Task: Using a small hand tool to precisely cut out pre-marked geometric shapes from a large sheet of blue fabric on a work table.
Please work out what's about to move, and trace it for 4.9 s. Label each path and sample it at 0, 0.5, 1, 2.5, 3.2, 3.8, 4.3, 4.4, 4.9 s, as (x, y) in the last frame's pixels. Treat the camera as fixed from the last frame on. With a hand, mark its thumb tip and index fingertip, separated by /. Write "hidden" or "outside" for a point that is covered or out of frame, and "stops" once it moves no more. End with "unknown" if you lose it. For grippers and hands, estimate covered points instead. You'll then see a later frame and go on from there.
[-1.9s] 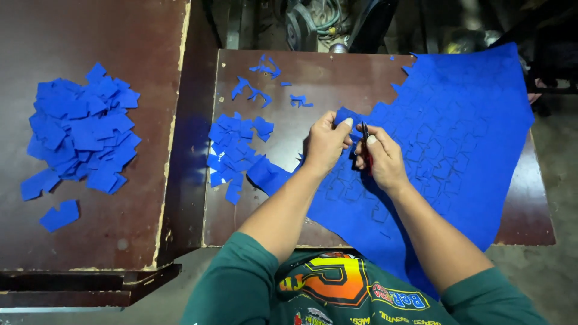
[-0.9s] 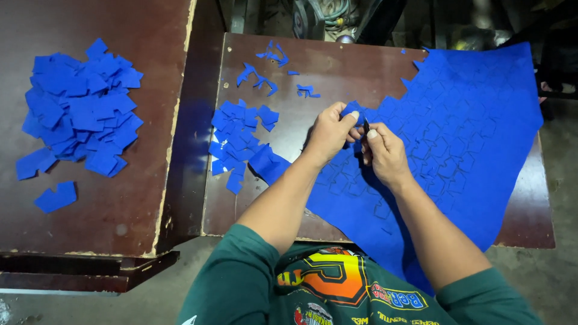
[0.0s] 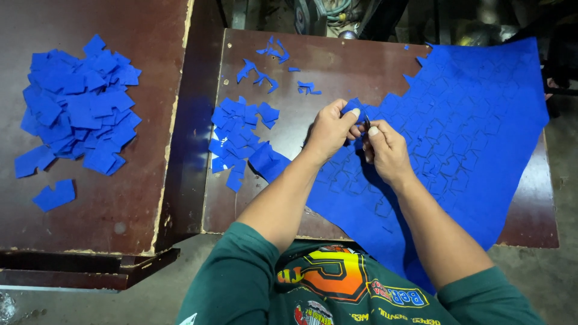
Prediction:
red-handled thread snips: (367, 132) (368, 130) (368, 130) (394, 123) (377, 138) (372, 133) stops
small blue fabric cutout: (356, 109) (356, 109) (358, 111) (372, 127) (357, 100) (361, 105) stops
left hand: (358, 113)/(360, 118) (358, 113)/(360, 119) (358, 116)/(358, 121) (363, 133)/(369, 127) (356, 110)/(352, 109) (362, 112)/(358, 116) stops
right hand: (373, 129)/(360, 131) (371, 128)/(361, 131) (372, 127)/(362, 130) (374, 128)/(384, 111) (382, 126)/(367, 117) (377, 125)/(363, 128) stops

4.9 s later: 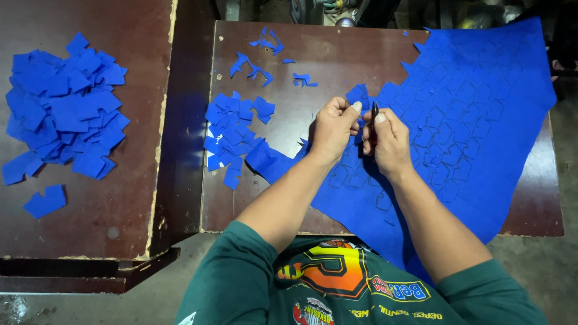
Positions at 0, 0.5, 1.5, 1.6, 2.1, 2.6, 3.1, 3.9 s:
red-handled thread snips: (374, 125) (370, 125) (371, 125) (370, 125) (370, 123) (381, 126) (366, 123) (362, 120)
right hand: (379, 115)/(364, 118) (374, 117)/(361, 120) (375, 116)/(362, 119) (375, 116)/(362, 120) (374, 116)/(362, 121) (386, 113)/(379, 103) (371, 121)/(357, 120) (367, 120)/(355, 123)

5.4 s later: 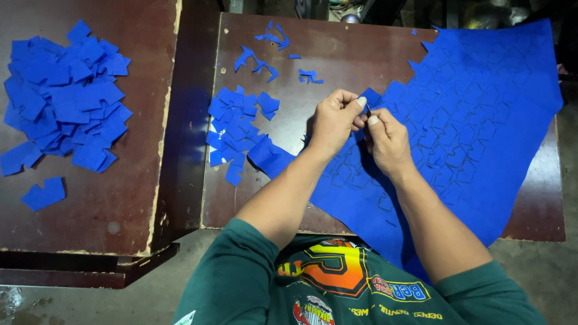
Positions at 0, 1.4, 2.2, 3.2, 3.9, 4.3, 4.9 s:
red-handled thread snips: (368, 117) (373, 123) (373, 120) (371, 122) (387, 119) (387, 132) (372, 122)
small blue fabric cutout: (370, 98) (367, 98) (368, 100) (368, 101) (371, 115) (367, 103) (368, 102)
left hand: (364, 100)/(364, 103) (363, 103)/(362, 100) (366, 104)/(363, 106) (366, 105)/(365, 108) (367, 115)/(370, 109) (358, 103)/(358, 100) (359, 106)/(361, 103)
right hand: (372, 118)/(361, 123) (376, 120)/(365, 115) (375, 120)/(364, 119) (374, 119)/(364, 122) (370, 123)/(373, 118) (393, 119)/(379, 103) (373, 123)/(364, 119)

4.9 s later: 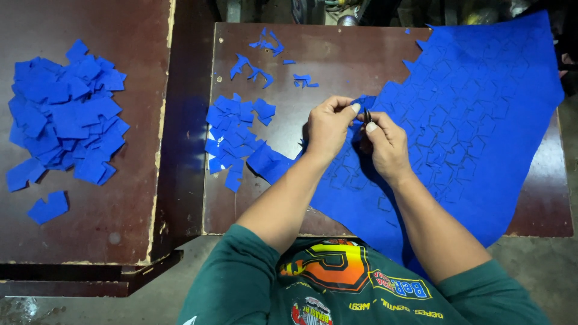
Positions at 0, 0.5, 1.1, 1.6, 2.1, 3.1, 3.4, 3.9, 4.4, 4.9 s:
left hand: (354, 108)/(355, 105) (360, 109)/(362, 109) stops

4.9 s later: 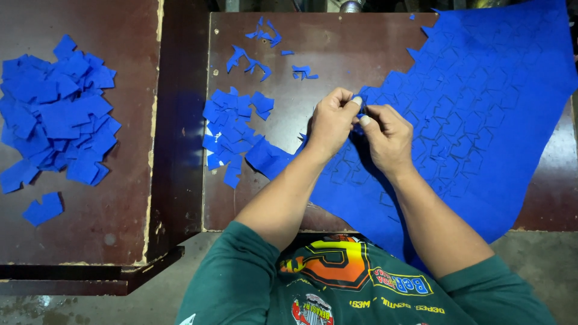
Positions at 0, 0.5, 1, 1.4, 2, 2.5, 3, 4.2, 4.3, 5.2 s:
red-handled thread snips: (363, 114) (367, 110) (367, 111) (368, 110) (368, 110) (367, 110) (366, 110) (396, 106) (395, 106) (372, 121)
right hand: (362, 115)/(360, 113) (366, 113)/(364, 114) (366, 112)/(363, 115) (368, 112)/(365, 116) (369, 111)/(364, 115) (368, 115)/(361, 117) (370, 113)/(362, 117) (398, 110)/(390, 105) (395, 110)/(391, 103) (385, 124)/(404, 101)

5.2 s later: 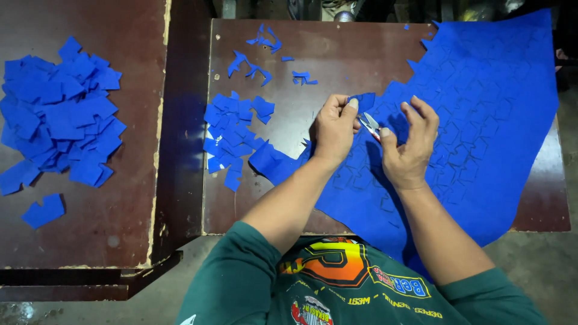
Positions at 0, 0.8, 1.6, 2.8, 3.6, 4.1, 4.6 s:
red-handled thread snips: (371, 126) (371, 126) (378, 130) (375, 121) (372, 121) (372, 120) (394, 128)
left hand: (354, 102)/(356, 106) (355, 103)/(356, 107) (361, 105)/(361, 107) (366, 113)/(367, 113) stops
right hand: (384, 128)/(402, 106) (377, 128)/(388, 115) (380, 130)/(381, 115) (378, 125)/(370, 122) (376, 123)/(367, 123) (376, 122)/(367, 122) (403, 119)/(389, 113)

